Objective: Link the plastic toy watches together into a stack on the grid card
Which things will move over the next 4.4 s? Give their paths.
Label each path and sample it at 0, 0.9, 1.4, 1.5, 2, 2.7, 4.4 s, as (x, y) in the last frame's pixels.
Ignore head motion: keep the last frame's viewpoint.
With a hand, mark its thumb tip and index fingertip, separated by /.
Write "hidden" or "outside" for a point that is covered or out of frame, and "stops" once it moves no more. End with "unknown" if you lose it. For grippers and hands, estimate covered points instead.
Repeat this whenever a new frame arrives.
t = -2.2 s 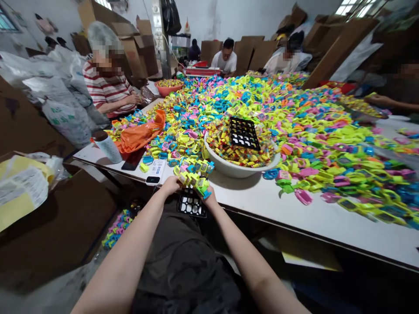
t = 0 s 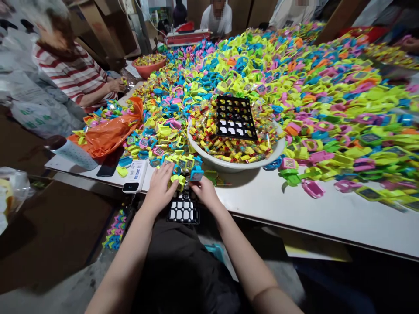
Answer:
left hand: (178, 180)/(176, 164) (176, 187)/(184, 176) (175, 186)/(183, 175) (174, 185)/(183, 175) (176, 188)/(184, 176) (175, 187)/(183, 174) (145, 192)/(152, 182)
right hand: (191, 184)/(189, 181) (187, 182)/(183, 177) (187, 182)/(182, 177) (187, 183)/(182, 179) (185, 183)/(182, 180) (183, 181)/(183, 178) (187, 182)/(189, 182)

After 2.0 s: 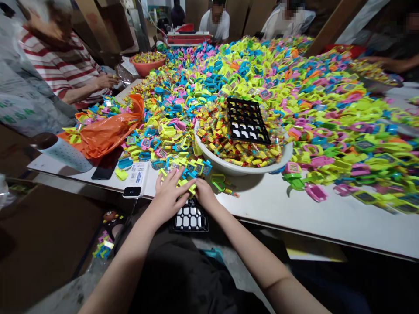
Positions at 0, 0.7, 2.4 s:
left hand: (186, 193)/(195, 180) (185, 193)/(193, 179) (150, 199)/(157, 187)

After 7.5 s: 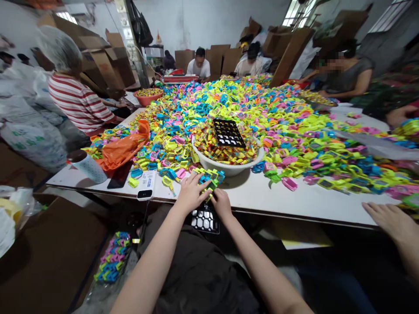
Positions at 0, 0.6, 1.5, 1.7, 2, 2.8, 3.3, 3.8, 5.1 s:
yellow toy watch: hidden hidden hidden hidden (239, 186) (225, 187) (220, 187) (219, 188) hidden
left hand: (210, 190)/(211, 181) (209, 189)/(211, 182) (209, 190)/(211, 181) (212, 190)/(215, 177) (211, 186)/(209, 171) (214, 192)/(217, 181) (215, 192)/(218, 183) (217, 192)/(219, 181) (188, 180)/(191, 174)
right hand: (211, 193)/(209, 193) (210, 193)/(209, 191) (226, 186)/(225, 181) (230, 188)/(229, 186) (239, 196)/(238, 194) (216, 192)/(217, 190) (215, 194)/(214, 189) (217, 193)/(213, 188) (215, 207)/(213, 201)

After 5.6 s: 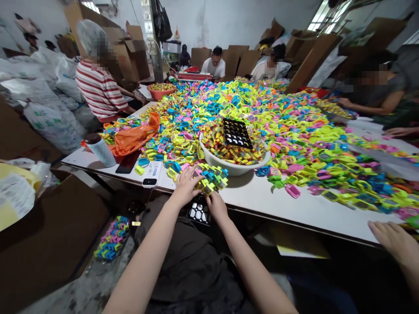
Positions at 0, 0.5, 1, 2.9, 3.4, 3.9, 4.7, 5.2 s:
blue toy watch: hidden hidden hidden hidden hidden hidden (175, 170) (191, 170)
yellow toy watch: hidden hidden hidden (172, 171) (172, 171) (171, 171) (167, 168) (181, 170)
left hand: (198, 192)/(204, 179) (201, 192)/(203, 181) (203, 193)/(202, 171) (174, 178)/(171, 171) (186, 171)/(170, 172) (178, 177)/(169, 172) (177, 170)/(169, 169) (186, 183)/(183, 173)

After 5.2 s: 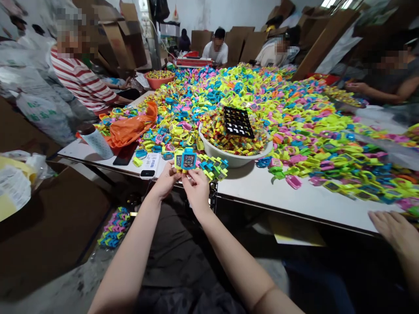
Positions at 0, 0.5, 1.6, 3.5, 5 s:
blue toy watch: (189, 160) (240, 191) (215, 185) hidden (215, 181)
yellow toy watch: (178, 160) (167, 151) (168, 155) (166, 158) (162, 161)
left hand: (183, 173)/(181, 164) (171, 158)/(173, 159) (181, 165)/(174, 164) (179, 163)/(172, 166) (174, 167)/(169, 169)
right hand: (184, 174)/(182, 174) (222, 190)/(222, 186) (210, 189)/(211, 188) unknown

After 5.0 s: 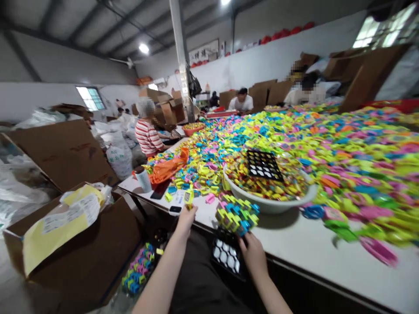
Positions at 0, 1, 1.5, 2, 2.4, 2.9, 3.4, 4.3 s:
black grid card with stacked toy watches: (232, 239) (232, 239) (232, 239) (224, 224) (225, 228) (226, 233) (226, 233) (226, 230)
blue toy watch: (243, 229) (238, 226) (237, 218) hidden hidden hidden hidden hidden
yellow toy watch: (189, 198) (194, 203) (221, 208) (238, 232) (276, 234) (254, 235) (246, 233) (243, 228)
left hand: (199, 206)/(194, 207) (201, 210)/(197, 204) (226, 230)/(227, 227) (225, 232)/(231, 236) (235, 258)/(238, 254) (241, 289)/(245, 274) (244, 287)/(246, 271) (237, 293)/(241, 274)
right hand: (241, 237)/(240, 234) (237, 235)/(234, 232) (235, 240)/(233, 230) (226, 237)/(225, 230) (255, 235)/(254, 232) (241, 234)/(241, 232) (241, 235)/(239, 231) (239, 234)/(237, 233)

